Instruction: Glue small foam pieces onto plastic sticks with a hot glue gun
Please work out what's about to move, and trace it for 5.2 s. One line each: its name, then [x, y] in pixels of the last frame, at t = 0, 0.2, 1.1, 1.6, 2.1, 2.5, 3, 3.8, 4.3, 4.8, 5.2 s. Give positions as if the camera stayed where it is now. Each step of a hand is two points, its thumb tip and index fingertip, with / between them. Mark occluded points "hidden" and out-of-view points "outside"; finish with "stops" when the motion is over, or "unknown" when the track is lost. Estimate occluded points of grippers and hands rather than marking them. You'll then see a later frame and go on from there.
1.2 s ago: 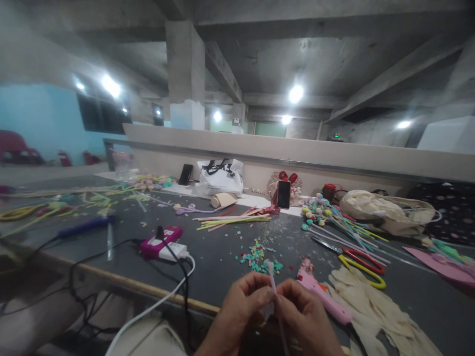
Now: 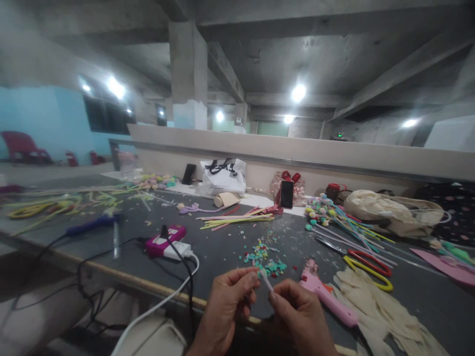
pale pink plastic stick: [269, 286] [267, 286] [268, 296] [270, 283] [267, 309] [276, 300] [277, 305] [274, 294] [267, 287] stops
small teal foam piece: [263, 272] [262, 273] [264, 282] [266, 273] [260, 274] [278, 296] [282, 297] [277, 288] [271, 277] [265, 278] [270, 279]
left hand: [255, 275]/[259, 272] [259, 276]/[262, 274] [264, 279]/[264, 294] [265, 283]/[268, 283] [267, 284]/[265, 295] [273, 302]/[276, 314] [275, 303]/[280, 317] [269, 299]/[274, 305] [269, 292]/[263, 293] stops
right hand: [269, 293]/[271, 306] [269, 295]/[271, 309] [269, 305]/[272, 321] [270, 292]/[273, 306] [275, 297]/[273, 287] [281, 313]/[272, 286] [280, 308]/[276, 294] [293, 291]/[286, 270] unknown

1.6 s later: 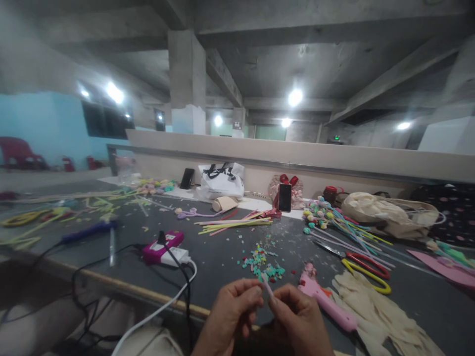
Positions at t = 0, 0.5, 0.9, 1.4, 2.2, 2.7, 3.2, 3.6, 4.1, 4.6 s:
pale pink plastic stick: [269, 289] [265, 315] [274, 306] [275, 310] [272, 300] [266, 293] [262, 296] [264, 295] [252, 313] [253, 316]
small teal foam piece: [264, 278] [258, 279] [276, 301] [280, 302] [275, 293] [269, 282] [264, 283] [268, 284] [262, 277] [262, 278]
left hand: [264, 288]/[266, 289] [265, 289]/[263, 300] [272, 307]/[274, 320] [274, 308]/[278, 323] [268, 304]/[272, 311] [267, 298]/[261, 299] [267, 295]/[260, 303] [269, 295]/[260, 300] [264, 289]/[258, 277] [264, 292]/[261, 275]
right hand: [268, 297]/[271, 312] [273, 303]/[271, 293] [278, 319]/[270, 291] [278, 314]/[274, 299] [290, 296]/[284, 274] unknown

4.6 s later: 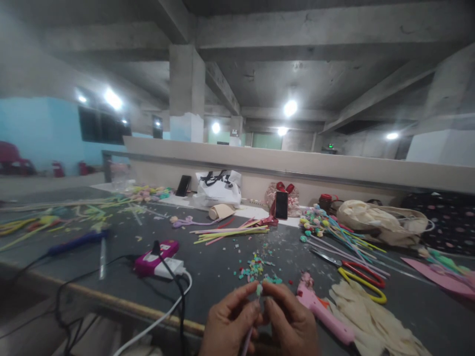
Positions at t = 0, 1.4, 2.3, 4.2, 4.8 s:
pale pink plastic stick: [250, 329] [249, 327] [249, 330] [228, 321] [225, 334]
small teal foam piece: [259, 289] [259, 289] [261, 292] [237, 273] [238, 271]
left hand: [262, 304]/[258, 286] [259, 300]/[258, 286] [260, 302]/[260, 290] [239, 285]/[238, 299] [239, 282]/[238, 298]
right hand: [268, 302]/[260, 290] [271, 297]/[268, 279] [266, 297]/[258, 305] [298, 322]/[303, 350] [330, 313]/[334, 322]

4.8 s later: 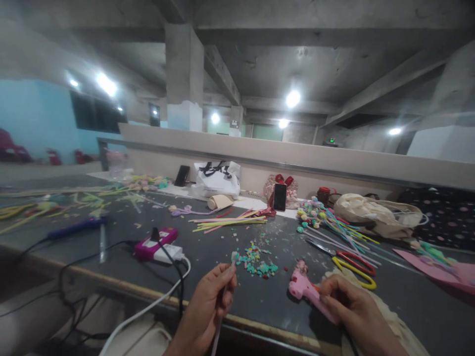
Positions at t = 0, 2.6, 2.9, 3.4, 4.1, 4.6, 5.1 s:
pale pink plastic stick: [222, 313] [248, 282] [250, 281] [249, 281] [239, 274] [237, 272] [242, 276]
pink hot glue gun: [310, 292] [287, 306] [290, 304] [288, 304] [302, 290] [303, 298] [303, 298]
small teal foam piece: [235, 257] [250, 271] [251, 270] [251, 272] [242, 262] [240, 263] [245, 267]
left hand: [236, 267]/[235, 282] [253, 280]/[249, 286] [253, 281]/[249, 288] [254, 281]/[249, 288] [241, 274]/[240, 281] [239, 275]/[238, 281] [244, 277]/[242, 282]
right hand: [322, 297]/[326, 305] [271, 285]/[263, 283] [266, 278]/[260, 282] [255, 283]/[255, 290] [310, 301]/[307, 289] [271, 269]/[266, 272] [263, 266]/[261, 269]

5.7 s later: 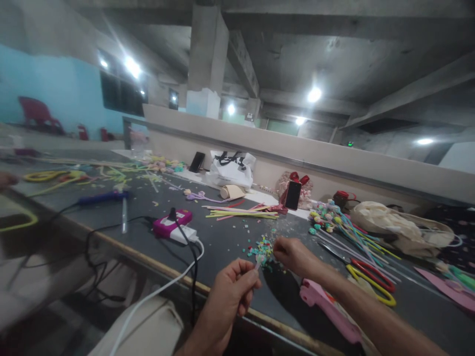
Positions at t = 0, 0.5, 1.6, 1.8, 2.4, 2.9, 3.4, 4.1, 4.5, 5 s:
pale pink plastic stick: [257, 268] [256, 266] [250, 292] [251, 291] [246, 292] [241, 293] [244, 299] [276, 289] [277, 294] [278, 295]
small teal foam piece: [260, 259] [259, 258] [259, 246] [258, 246] [253, 245] [252, 247] [257, 258] [282, 285] [283, 291] hidden
small teal foam piece: hidden hidden [263, 254] [262, 253] [256, 254] [255, 254] [259, 262] [291, 277] [289, 285] [284, 290]
left hand: [259, 271]/[257, 276] [258, 270]/[257, 277] [260, 257]/[259, 257] [258, 256]/[257, 257] [252, 255]/[251, 255] [253, 257]/[252, 257] [257, 263]/[256, 266] [277, 285]/[271, 299] [280, 289]/[274, 300] [278, 293]/[273, 301]
right hand: [279, 254]/[275, 259] [275, 258]/[271, 262] [261, 264]/[264, 267] [261, 264]/[263, 271] [256, 261]/[257, 271] [257, 260]/[257, 269] [263, 272]/[259, 274] [295, 276]/[294, 282] [293, 285]/[293, 291] [290, 289]/[290, 294]

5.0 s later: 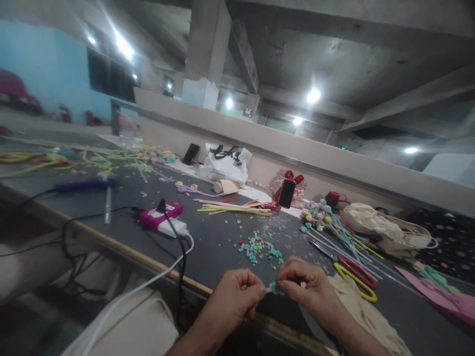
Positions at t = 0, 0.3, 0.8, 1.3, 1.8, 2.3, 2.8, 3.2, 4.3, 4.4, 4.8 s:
pale pink plastic stick: [267, 291] [267, 291] [266, 290] [262, 282] [263, 292] [265, 292] [266, 292] [244, 298] stops
small teal foam piece: [273, 286] [272, 287] [271, 288] [270, 277] [270, 288] [274, 294] [274, 294] [262, 267] [245, 274] [245, 275] [244, 278]
left hand: [267, 289]/[261, 297] [266, 288]/[262, 297] [265, 288]/[261, 297] [265, 277]/[257, 292] [261, 289]/[249, 303] [264, 290]/[253, 303] [265, 291]/[252, 306] [258, 271]/[259, 291] [250, 283]/[252, 263] [250, 286]/[251, 265] [249, 288]/[246, 272]
right hand: [279, 285]/[279, 290] [278, 285]/[278, 293] [279, 287]/[274, 293] [291, 273]/[279, 274] [278, 320]/[269, 279] [274, 310]/[265, 292] [271, 306]/[265, 296] [275, 296]/[272, 264] [246, 302]/[247, 311] stops

